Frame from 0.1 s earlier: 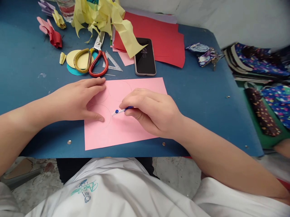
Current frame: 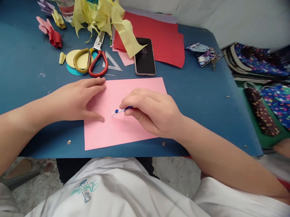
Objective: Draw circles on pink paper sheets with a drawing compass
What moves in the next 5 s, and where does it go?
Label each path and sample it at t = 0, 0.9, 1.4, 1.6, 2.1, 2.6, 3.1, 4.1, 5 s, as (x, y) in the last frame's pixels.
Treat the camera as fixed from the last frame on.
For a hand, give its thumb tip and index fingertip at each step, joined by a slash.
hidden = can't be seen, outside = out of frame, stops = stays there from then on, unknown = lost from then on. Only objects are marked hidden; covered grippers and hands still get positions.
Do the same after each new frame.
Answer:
blue and white drawing compass: (121, 111) (121, 111) (128, 103) (130, 102) (129, 101) (121, 119) (118, 109) (141, 110) (116, 114)
right hand: (124, 117)/(118, 116) (124, 114)/(117, 113) (131, 102)/(130, 108) (130, 103)/(129, 105) (130, 101)/(130, 108) (130, 115)/(115, 123) (120, 92)/(114, 106) (152, 109)/(163, 123) (114, 94)/(128, 108)

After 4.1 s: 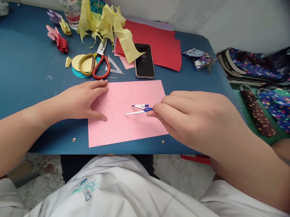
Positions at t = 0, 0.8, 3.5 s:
blue and white drawing compass: (141, 109) (118, 113) (120, 110)
right hand: (152, 108)/(161, 122) (117, 95)/(130, 108) (129, 95)/(123, 111)

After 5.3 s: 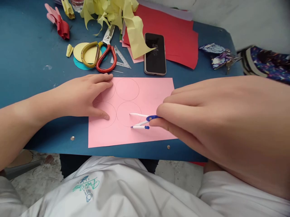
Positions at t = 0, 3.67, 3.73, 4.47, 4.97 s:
blue and white drawing compass: hidden (147, 115) (143, 117) (126, 105) (133, 100)
left hand: (113, 117)/(119, 85) (111, 113)/(117, 82) (111, 112)/(116, 82) (113, 114)/(115, 83) (114, 115)/(111, 83)

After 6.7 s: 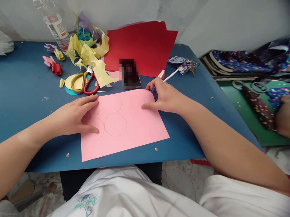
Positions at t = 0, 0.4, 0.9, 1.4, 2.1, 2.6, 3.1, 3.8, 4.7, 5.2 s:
blue and white drawing compass: (162, 80) (159, 83) (194, 74) (211, 84) (197, 81) (168, 86) (163, 88) (157, 85) (148, 90) (147, 88)
pink paper sheet with drawn circles: (122, 122) (122, 122) (127, 107) (122, 86) (114, 79) (107, 99) (107, 109) (105, 119) (102, 132) (102, 130)
left hand: (102, 131)/(99, 101) (102, 131)/(99, 101) (91, 92)/(71, 70) (89, 98)/(84, 93) (88, 96)/(82, 91) (77, 85)/(64, 67) (75, 85)/(73, 77) (82, 92)/(80, 87) (88, 105)/(91, 104) (88, 104)/(92, 104)
right hand: (142, 106)/(148, 91) (141, 107)/(151, 92) (158, 88)/(178, 75) (159, 86)/(178, 66) (167, 80)/(176, 62) (143, 88)/(147, 80) (141, 91)/(144, 84) (140, 96)/(138, 94) (131, 102)/(130, 101) (132, 102)/(130, 101)

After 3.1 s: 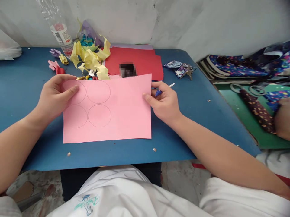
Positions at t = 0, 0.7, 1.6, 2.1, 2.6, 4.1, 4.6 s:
blue and white drawing compass: (161, 91) (156, 88) (147, 93) (147, 91) (149, 87) stops
pink paper sheet with drawn circles: (108, 110) (106, 119) (102, 133) (102, 131) (104, 127) stops
left hand: (78, 87)/(76, 79) (84, 94)/(82, 89) (90, 106)/(92, 105) (90, 105)/(94, 105) (90, 102)/(94, 103) (76, 100)/(83, 101) (77, 100)/(82, 101)
right hand: (140, 94)/(143, 87) (139, 98)/(137, 97) (131, 104)/(130, 103) (132, 104)/(129, 102) (134, 100)/(131, 96) stops

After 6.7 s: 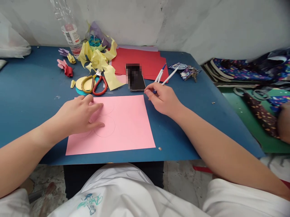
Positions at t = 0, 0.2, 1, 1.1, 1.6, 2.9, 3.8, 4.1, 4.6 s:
blue and white drawing compass: (160, 80) (149, 83) (134, 90) (132, 89) (122, 94) (120, 96) (123, 93) (126, 91) (128, 91)
right hand: (145, 94)/(142, 93) (146, 93)/(139, 89) (132, 90)/(130, 92) (132, 90)/(128, 93) (129, 90)/(124, 95) (127, 91)/(118, 98) (132, 86)/(124, 92) (133, 87)/(130, 92) (134, 85)/(132, 91)

